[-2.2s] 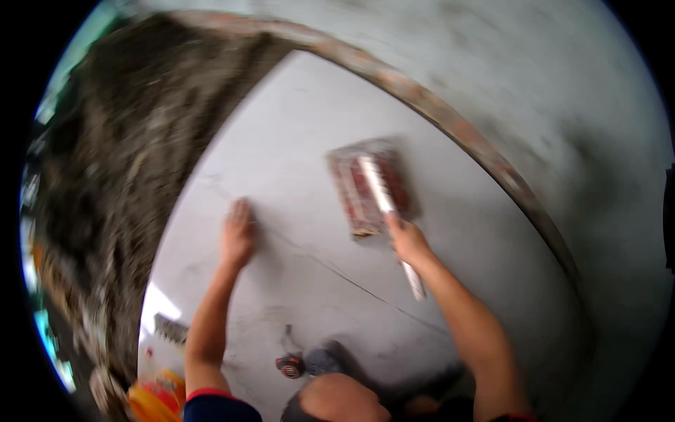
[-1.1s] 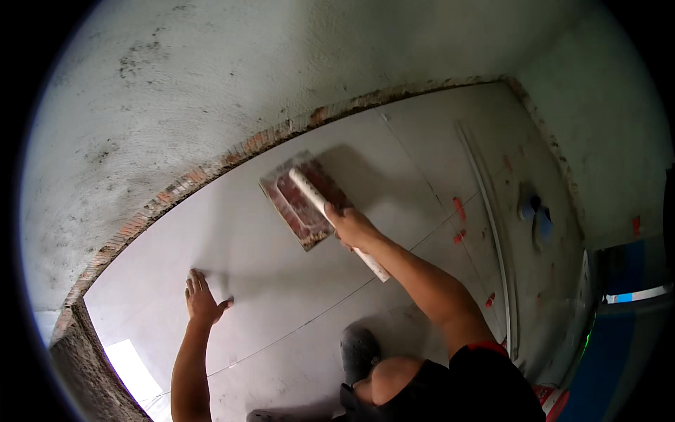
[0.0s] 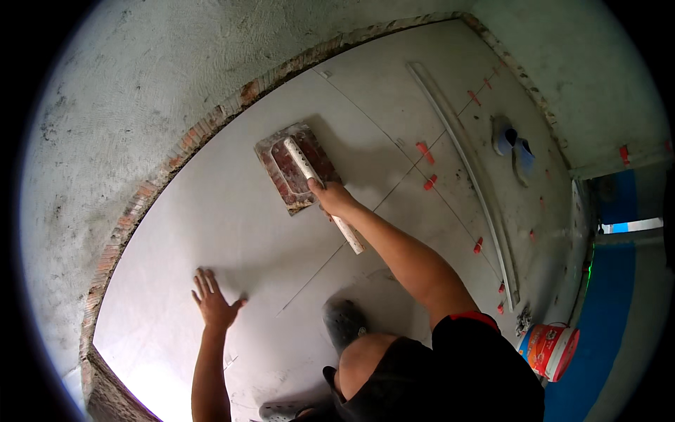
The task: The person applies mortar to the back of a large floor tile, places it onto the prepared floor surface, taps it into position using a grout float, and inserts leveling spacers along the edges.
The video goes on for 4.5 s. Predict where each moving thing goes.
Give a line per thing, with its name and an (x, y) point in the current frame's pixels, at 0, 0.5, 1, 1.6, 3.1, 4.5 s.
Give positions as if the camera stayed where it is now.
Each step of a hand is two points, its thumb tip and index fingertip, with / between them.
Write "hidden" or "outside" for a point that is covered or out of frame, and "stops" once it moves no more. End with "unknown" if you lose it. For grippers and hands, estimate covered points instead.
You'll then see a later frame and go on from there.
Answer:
rubber tile float with white handle: (298, 167) (300, 155) (259, 197) (196, 271) (164, 244) (241, 141)
left hand: (244, 303)/(205, 271) (260, 328)/(222, 279) (246, 337)/(194, 313) (248, 334)/(196, 326) (254, 338)/(202, 328) (245, 349)/(191, 334)
right hand: (310, 179)/(321, 205) (331, 183)/(343, 203) (290, 197)/(310, 213) (215, 260)/(247, 254) (176, 242)/(203, 237) (278, 145)/(298, 170)

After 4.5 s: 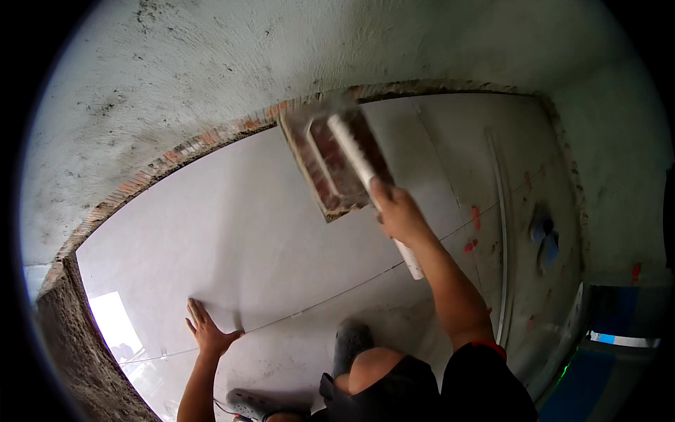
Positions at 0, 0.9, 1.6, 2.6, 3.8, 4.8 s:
rubber tile float with white handle: (337, 158) (277, 212) (268, 219) hidden hidden (236, 232)
left hand: (242, 337)/(193, 303) (266, 326)/(211, 290) (120, 370)/(106, 356) outside outside outside
right hand: (374, 180)/(376, 207) (346, 230)/(357, 254) (301, 224)/(307, 231) (250, 264)/(255, 260) (288, 274)/(293, 262) (286, 324)/(295, 318)

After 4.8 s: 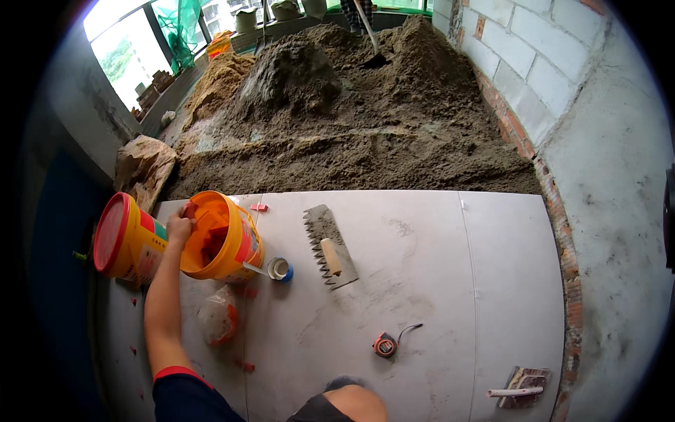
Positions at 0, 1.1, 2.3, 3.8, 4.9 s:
red leveling wedge: hidden (492, 412) outside hidden outside
left hand: (193, 215)/(192, 204) (478, 412)/(496, 397) (403, 367)/(421, 354) outside/(478, 420) outside
right hand: outside (486, 410)/(478, 409) (475, 415)/(481, 418) outside outside

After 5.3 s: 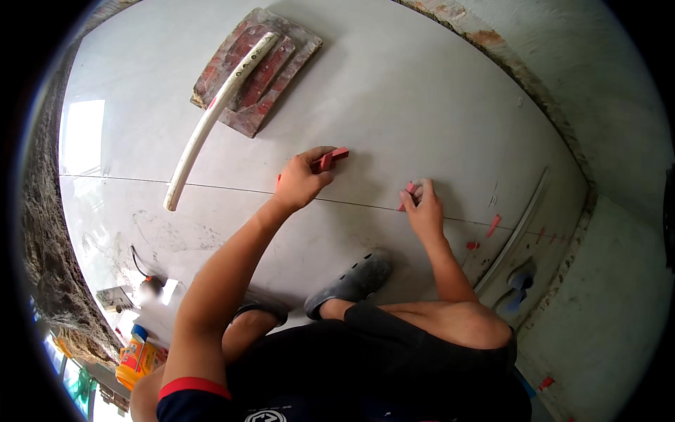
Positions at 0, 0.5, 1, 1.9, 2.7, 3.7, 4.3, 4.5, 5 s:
red leveling wedge: (407, 195) (402, 192) (399, 210) hidden (397, 215) stops
red leveling wedge: (336, 155) (336, 153) (334, 151) (367, 207) (471, 211) (478, 215) (466, 225) (467, 227) (468, 221)
red leveling wedge: (326, 162) (325, 162) (326, 162) (343, 206) hidden (425, 112) stops
left hand: (329, 176)/(334, 153) (330, 175)/(333, 153) (332, 175)/(333, 153) (336, 230)/(358, 215) (343, 171)/(359, 144) (463, 212)/(454, 192) (447, 222)/(439, 223) (451, 229)/(443, 225) (456, 149)/(457, 142)
right hand: (405, 193)/(418, 186) (399, 208)/(418, 183) (399, 223)/(411, 205) (363, 218)/(362, 197) (466, 203)/(475, 201) (457, 256)/(471, 255) (453, 250)/(469, 249) stops

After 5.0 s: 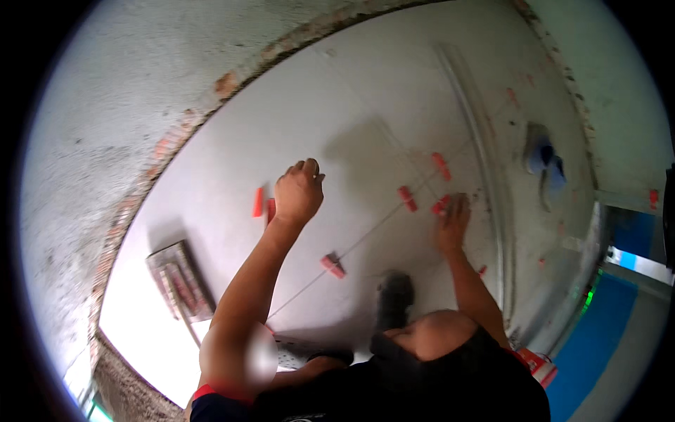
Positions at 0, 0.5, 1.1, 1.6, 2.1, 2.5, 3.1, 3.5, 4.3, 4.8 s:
rubber tile float with white handle: (181, 281) (181, 281) (181, 281) (181, 281) (181, 281) (181, 281) (188, 278) (178, 283) (324, 164) (311, 152)
red leveling wedge: (258, 202) (253, 186) (402, 161) (407, 160) (402, 160) (401, 155) (408, 154) stops
left hand: (320, 176)/(312, 173) (253, 196)/(247, 188) (388, 166)/(383, 162) (386, 163)/(371, 171) (395, 158)/(368, 188) (389, 162)/(374, 183) (159, 242)/(143, 254) (170, 288)/(163, 308) (283, 214)/(275, 202) (258, 233)/(243, 214)
right hand: (441, 211)/(458, 196) (437, 208)/(460, 198) (437, 209)/(459, 198) (436, 210)/(456, 197) (430, 213)/(445, 200) (424, 215)/(442, 201) (428, 178)/(466, 169) (431, 173)/(462, 163) (349, 237)/(347, 252) (358, 220)/(368, 223)

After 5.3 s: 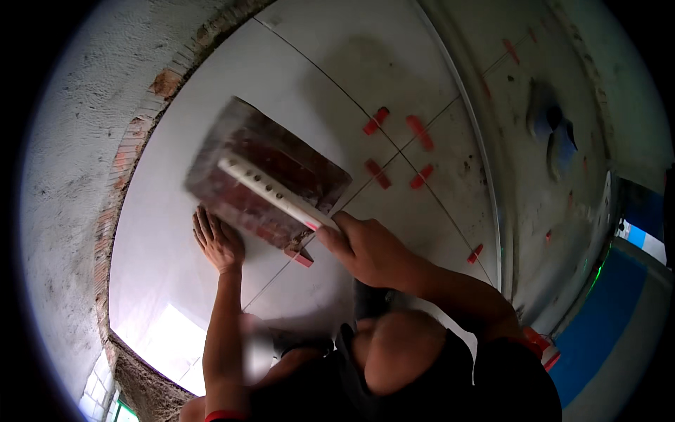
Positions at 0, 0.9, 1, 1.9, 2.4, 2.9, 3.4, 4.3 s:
rubber tile float with white handle: (264, 179) (267, 148) (264, 148) (280, 157) stops
red leveling wedge: hidden hidden hidden hidden (210, 213) (194, 200) (228, 82) (256, 43)
left hand: (227, 225)/(213, 209) (286, 259)/(243, 220) (285, 258)/(243, 220) (234, 241)/(235, 215) (215, 225)/(212, 207) (197, 212)/(189, 202) (229, 86)/(228, 80) (256, 48)/(250, 46)
right hand: (327, 232)/(343, 236) (323, 215)/(340, 225) (327, 225)/(343, 231) (387, 178)/(404, 150) (383, 195)/(391, 167) (390, 182)/(394, 151) (394, 180)/(402, 153) (403, 176)/(405, 162)

